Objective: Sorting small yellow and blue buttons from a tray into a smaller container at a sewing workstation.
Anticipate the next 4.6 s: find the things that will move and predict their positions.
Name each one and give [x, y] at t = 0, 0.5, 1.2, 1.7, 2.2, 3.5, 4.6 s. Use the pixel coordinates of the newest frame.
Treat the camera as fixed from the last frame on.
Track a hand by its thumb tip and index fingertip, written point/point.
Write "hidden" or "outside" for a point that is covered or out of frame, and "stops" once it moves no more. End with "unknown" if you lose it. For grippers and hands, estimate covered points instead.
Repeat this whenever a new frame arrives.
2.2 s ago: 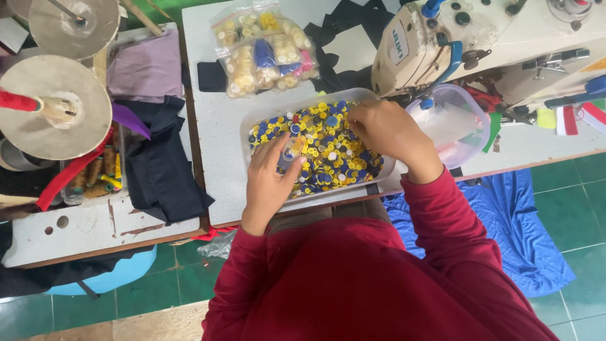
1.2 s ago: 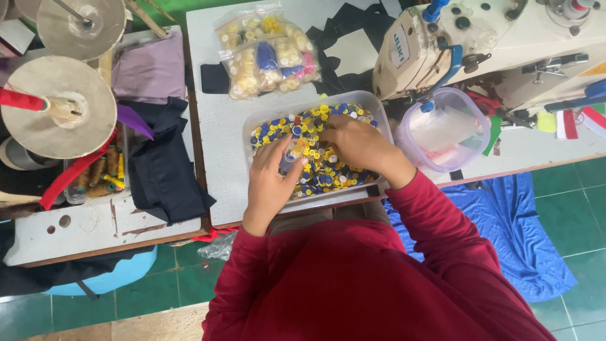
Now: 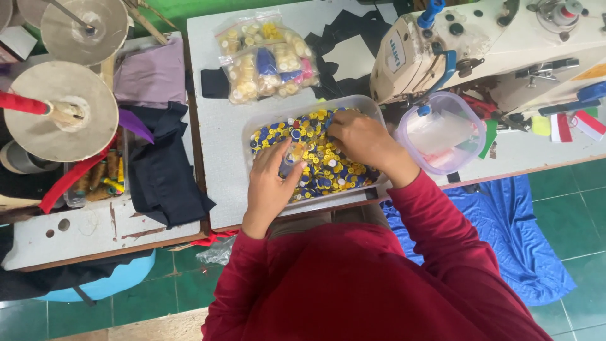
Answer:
small clear plastic bag of blue buttons: [291, 159] [289, 162] [288, 160] [279, 152] [285, 154] [286, 154] [295, 164]
left hand: [304, 162]/[291, 139] [306, 161]/[293, 141] [301, 159]/[288, 140] [285, 152]/[274, 134] [294, 157]/[281, 137] [296, 155]/[283, 135] [310, 166]/[299, 143]
right hand: [337, 139]/[331, 134] [304, 156]/[299, 154] [313, 151]/[303, 153] [323, 166]/[308, 168] [346, 137]/[340, 134] [319, 155]/[320, 143] [308, 154]/[300, 151]

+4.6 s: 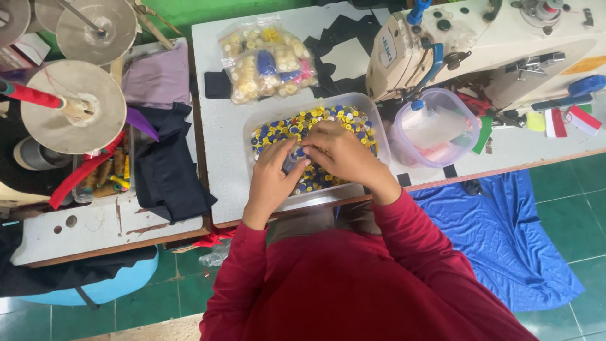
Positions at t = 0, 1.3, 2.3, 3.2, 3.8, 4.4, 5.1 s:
right hand: [306, 148]/[298, 145] [335, 142]/[330, 138] [324, 161]/[326, 155] [336, 139]/[330, 136] [303, 153]/[296, 155] [336, 142]/[331, 138] [361, 159]/[363, 153]

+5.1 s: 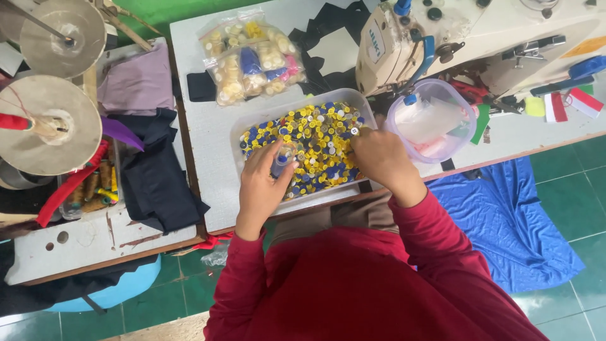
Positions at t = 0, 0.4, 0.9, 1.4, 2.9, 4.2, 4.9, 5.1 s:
right hand: [355, 157]/[357, 150] [338, 142]/[339, 141] [331, 138]/[333, 143] [298, 160]/[290, 160] [312, 153]/[312, 152] [330, 151]/[325, 150] stops

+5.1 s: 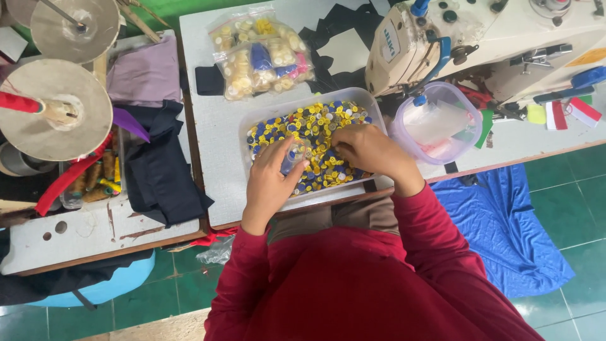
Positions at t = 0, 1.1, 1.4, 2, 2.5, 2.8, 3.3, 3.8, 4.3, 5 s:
right hand: [337, 148]/[330, 147] [334, 153]/[330, 153] [343, 150]/[335, 152] [340, 172]/[332, 166] [337, 169]/[331, 167] [336, 171]/[331, 168] [316, 148]/[311, 148] [320, 150]/[313, 149] [321, 159]/[316, 158] [329, 142]/[320, 137]

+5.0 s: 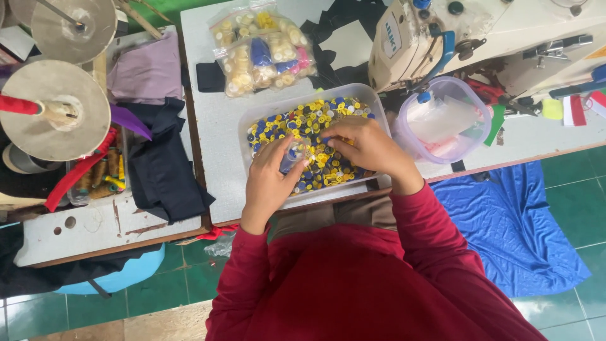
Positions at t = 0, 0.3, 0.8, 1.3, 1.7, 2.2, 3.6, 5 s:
left hand: [306, 161]/[293, 136] [308, 160]/[293, 137] [306, 158]/[292, 135] [306, 158]/[293, 135] [307, 159]/[293, 135] [297, 152]/[280, 131] [296, 153]/[280, 131] [303, 156]/[288, 134]
right hand: [329, 140]/[319, 136] [308, 146]/[301, 141] [330, 167]/[323, 168] [322, 158]/[316, 160] [306, 146]/[297, 146] [309, 178]/[302, 178] [309, 159]/[311, 157] [312, 139]/[307, 137]

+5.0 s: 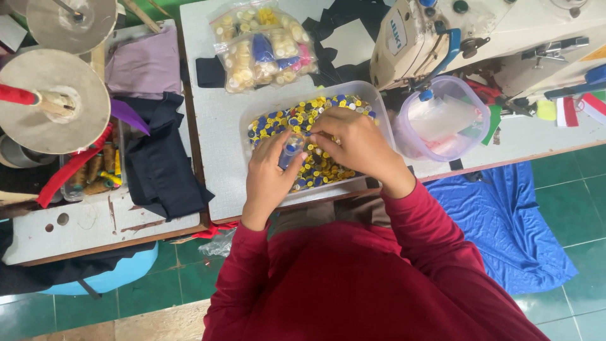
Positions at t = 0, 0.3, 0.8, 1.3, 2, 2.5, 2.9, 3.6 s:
small clear plastic bag of blue buttons: [292, 150] [287, 157] [275, 138] [275, 139] [277, 141] [278, 141] [281, 143] [283, 146]
left hand: [305, 153]/[291, 131] [304, 153]/[292, 137] [283, 143]/[268, 126] [284, 144]/[267, 125] [286, 144]/[271, 125] [287, 144]/[272, 125] [292, 145]/[276, 126] [295, 148]/[281, 129]
right hand: [315, 136]/[310, 134] [298, 151]/[288, 154] [305, 149]/[300, 148] [305, 141]/[299, 142] [332, 125]/[320, 126] [313, 141]/[305, 142] [313, 138]/[312, 137] [304, 135]/[293, 132]

